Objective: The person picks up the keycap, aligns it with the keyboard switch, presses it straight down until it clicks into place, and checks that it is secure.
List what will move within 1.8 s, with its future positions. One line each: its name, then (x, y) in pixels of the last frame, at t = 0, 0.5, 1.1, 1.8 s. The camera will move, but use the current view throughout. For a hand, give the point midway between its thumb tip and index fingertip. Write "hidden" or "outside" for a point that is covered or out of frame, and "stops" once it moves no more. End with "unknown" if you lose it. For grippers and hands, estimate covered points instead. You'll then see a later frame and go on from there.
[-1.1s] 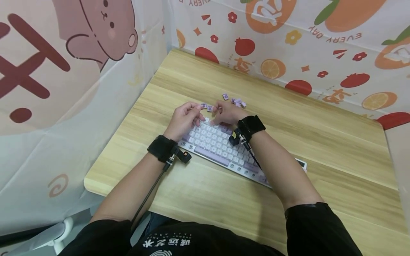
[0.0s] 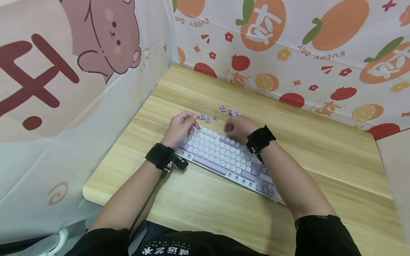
small purple keycap: hidden hidden (223, 118) (230, 134)
right hand: (215, 134) (214, 124) (209, 116) (215, 132)

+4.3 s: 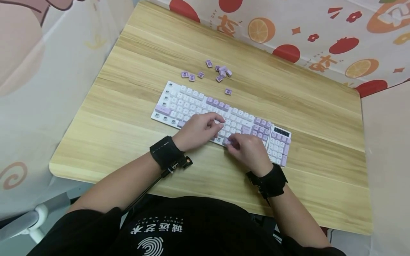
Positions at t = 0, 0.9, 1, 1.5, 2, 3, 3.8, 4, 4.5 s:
small purple keycap: (228, 92) (228, 92) (228, 92) (228, 92) (229, 94) (236, 92) (241, 110) (238, 116) (232, 132)
left hand: (213, 125) (212, 123) (211, 121) (210, 123) (210, 124) (210, 125) (212, 123) (214, 123) (221, 138)
right hand: (217, 143) (211, 121) (211, 121) (211, 123) (216, 93) (218, 94) (223, 108) (221, 111) (218, 132)

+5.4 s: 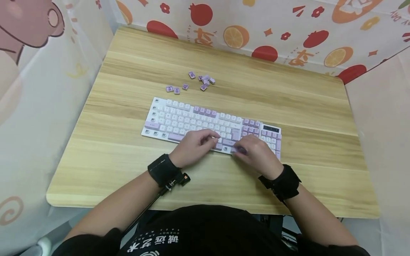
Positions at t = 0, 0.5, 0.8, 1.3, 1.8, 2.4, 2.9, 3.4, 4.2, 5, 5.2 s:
wide purple keycap: (207, 79) (207, 79) (207, 79) (207, 79) (207, 79) (207, 79) (201, 80) (198, 81) (205, 107) (209, 120) (204, 120)
left hand: (208, 140) (208, 140) (208, 140) (207, 138) (204, 141) (202, 145) (201, 146) (202, 144) (203, 140) (179, 133) (183, 127)
right hand: (222, 153) (221, 154) (221, 151) (225, 145) (220, 141) (197, 83) (189, 85) (186, 85) (195, 104) (195, 121) (193, 121)

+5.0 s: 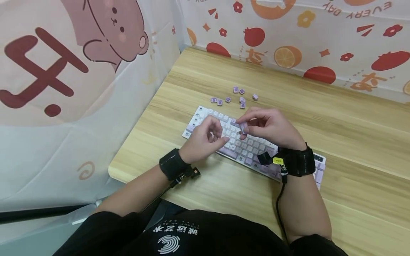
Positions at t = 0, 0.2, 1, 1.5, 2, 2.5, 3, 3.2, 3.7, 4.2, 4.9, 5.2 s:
wide purple keycap: (243, 128) (239, 128) (221, 130) (199, 121) (195, 125) (194, 125) (194, 124) (194, 124) (195, 123) (193, 125) (197, 126) (197, 126)
left hand: (215, 136) (219, 131) (213, 132) (191, 122) (185, 125) (185, 124) (184, 123) (182, 122) (181, 118) (180, 121) (202, 99) (207, 103)
right hand: (230, 127) (228, 126) (207, 123) (209, 124) (210, 128) (209, 129) (208, 131) (207, 131) (208, 131) (204, 136) stops

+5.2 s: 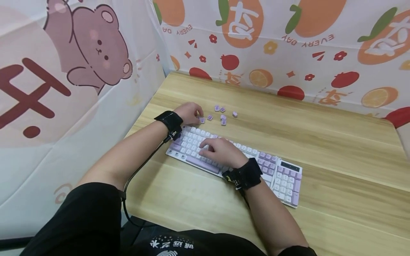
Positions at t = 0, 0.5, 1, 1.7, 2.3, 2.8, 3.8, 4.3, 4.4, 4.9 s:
small purple keycap: (197, 118) (202, 119) (209, 120) (209, 127) (210, 131) (192, 134) (180, 154) stops
left hand: (189, 120) (191, 113) (202, 117) (202, 122) (204, 129) (185, 135) (172, 157) (172, 155) (171, 152) (168, 152)
right hand: (188, 151) (188, 151) (195, 138) (199, 127) (203, 127) (203, 128) (197, 135) (197, 136) (196, 137) (195, 139)

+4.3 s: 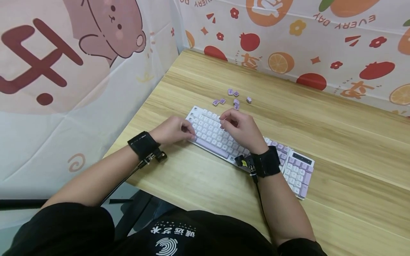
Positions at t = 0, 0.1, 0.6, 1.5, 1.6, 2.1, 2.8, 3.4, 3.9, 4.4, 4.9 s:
small purple keycap: (216, 103) (216, 103) (216, 103) (216, 103) (219, 103) (223, 104) (230, 106) (235, 119) (239, 130) (260, 149) (259, 158)
left hand: (183, 138) (182, 135) (179, 135) (205, 101) (208, 102) (205, 106) (219, 106) (228, 119) (232, 128) (247, 148) (243, 142)
right hand: (211, 121) (210, 121) (209, 124) (206, 135) (206, 136) (205, 136) (216, 123) (218, 120) (231, 131) (248, 148) (247, 158)

